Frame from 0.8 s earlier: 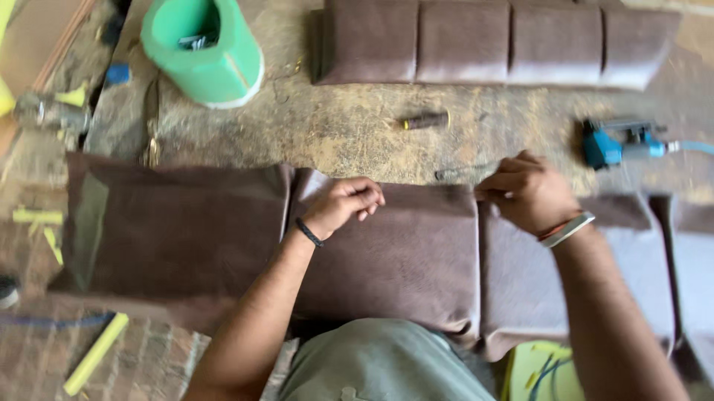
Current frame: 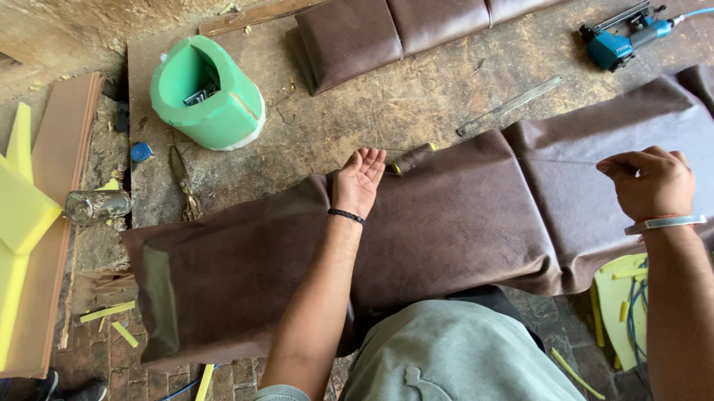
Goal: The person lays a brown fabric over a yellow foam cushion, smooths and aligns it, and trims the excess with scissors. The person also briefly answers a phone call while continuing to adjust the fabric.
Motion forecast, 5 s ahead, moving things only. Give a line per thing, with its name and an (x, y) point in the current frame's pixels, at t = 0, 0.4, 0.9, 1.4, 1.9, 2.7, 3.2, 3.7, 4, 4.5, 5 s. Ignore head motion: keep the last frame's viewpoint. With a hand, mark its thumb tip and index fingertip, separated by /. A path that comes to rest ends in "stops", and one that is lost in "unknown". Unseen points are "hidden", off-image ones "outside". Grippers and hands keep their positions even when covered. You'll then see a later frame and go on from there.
dark brown thread spool with yellow core: (413, 158) (385, 134) (401, 128) (412, 163) (415, 171) (416, 167) (408, 161) (399, 156) (372, 169) (382, 164) (335, 156)
length of dark thread: (535, 159) (536, 140) (447, 147) (377, 176) (285, 209) (225, 248) (331, 180) (311, 183) (307, 184) (301, 211) (405, 134)
left hand: (354, 148)/(364, 149) (357, 143)/(366, 142) (433, 145)/(438, 149) (319, 215)/(330, 208) (157, 270)/(164, 262) (172, 255)/(178, 249) (279, 187)/(286, 188) (189, 214)/(199, 212) (174, 231)/(183, 228) (201, 239)/(190, 237) (396, 148)/(401, 143)
right hand: (609, 171)/(613, 170) (623, 145)/(627, 146) (466, 171)/(441, 123) (421, 146)/(423, 158) (403, 155)/(402, 160) (408, 157)/(405, 148) (368, 175)/(366, 183) (427, 148)/(425, 149) (423, 141)/(421, 145) (418, 144)/(417, 143) (400, 117)/(399, 119)

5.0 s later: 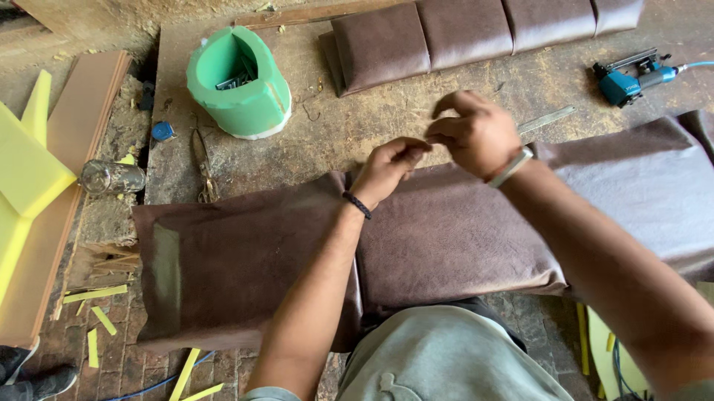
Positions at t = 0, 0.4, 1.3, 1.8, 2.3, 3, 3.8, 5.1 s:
dark brown thread spool with yellow core: (352, 158) (310, 145) (287, 131) stops
length of dark thread: (428, 141) (449, 134) (455, 186) (476, 200) (477, 204) (466, 224) hidden (335, 246)
large metal scissors with brass handles: (204, 166) (204, 166) (204, 166) (204, 166) (204, 166) (204, 166) (240, 159) (415, 223)
left hand: (417, 155)/(422, 151) (357, 160)/(363, 171) (340, 197)/(345, 203) (366, 197)/(371, 198) (290, 230)/(281, 221) (340, 237)/(345, 236) (305, 256)/(312, 260) (273, 231)/(279, 237)
right hand: (427, 125)/(426, 126) (554, 114)/(552, 108) (563, 170)/(557, 168) (387, 197)/(383, 204) (404, 201)/(403, 209) (363, 232)/(361, 232) (255, 189)/(265, 170) (425, 252)/(431, 260)

